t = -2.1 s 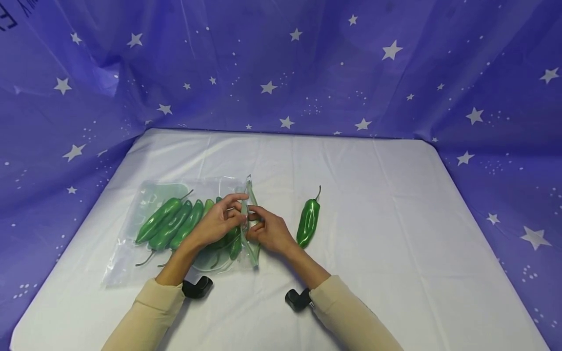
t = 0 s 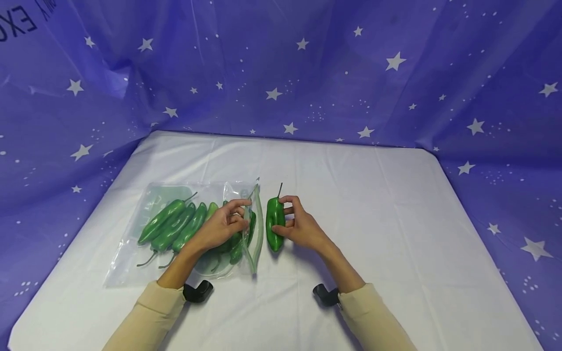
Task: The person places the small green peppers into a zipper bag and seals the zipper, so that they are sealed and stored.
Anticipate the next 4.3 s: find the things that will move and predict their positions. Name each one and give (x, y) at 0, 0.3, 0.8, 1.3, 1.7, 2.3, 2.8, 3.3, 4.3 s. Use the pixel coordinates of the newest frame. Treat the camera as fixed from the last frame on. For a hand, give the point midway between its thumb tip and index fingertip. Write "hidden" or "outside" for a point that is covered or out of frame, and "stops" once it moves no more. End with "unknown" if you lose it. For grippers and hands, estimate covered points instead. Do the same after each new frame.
glossy green pepper: (276, 224) (267, 225) (262, 227) (258, 230) (256, 232) (250, 233) stops
right hand: (274, 215) (266, 216) (261, 217) (256, 221) (251, 225) (248, 228) (247, 228) (247, 226) (262, 222)

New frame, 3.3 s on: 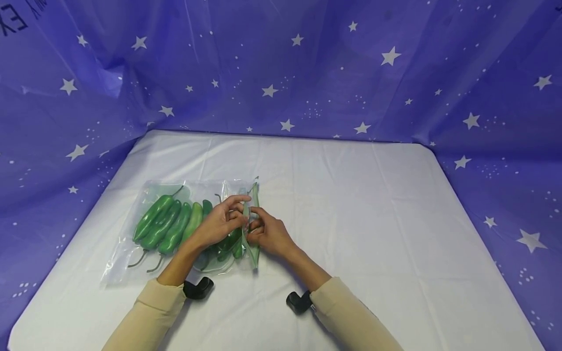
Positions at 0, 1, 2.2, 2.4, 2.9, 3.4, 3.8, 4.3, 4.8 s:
left hand: (246, 209) (247, 213) (256, 223) (257, 227) (249, 179) (255, 180) (254, 183) (252, 179) (256, 174)
right hand: (245, 224) (260, 219) (271, 200) (268, 197) (262, 190) (258, 187) (258, 188) (256, 190) (257, 194)

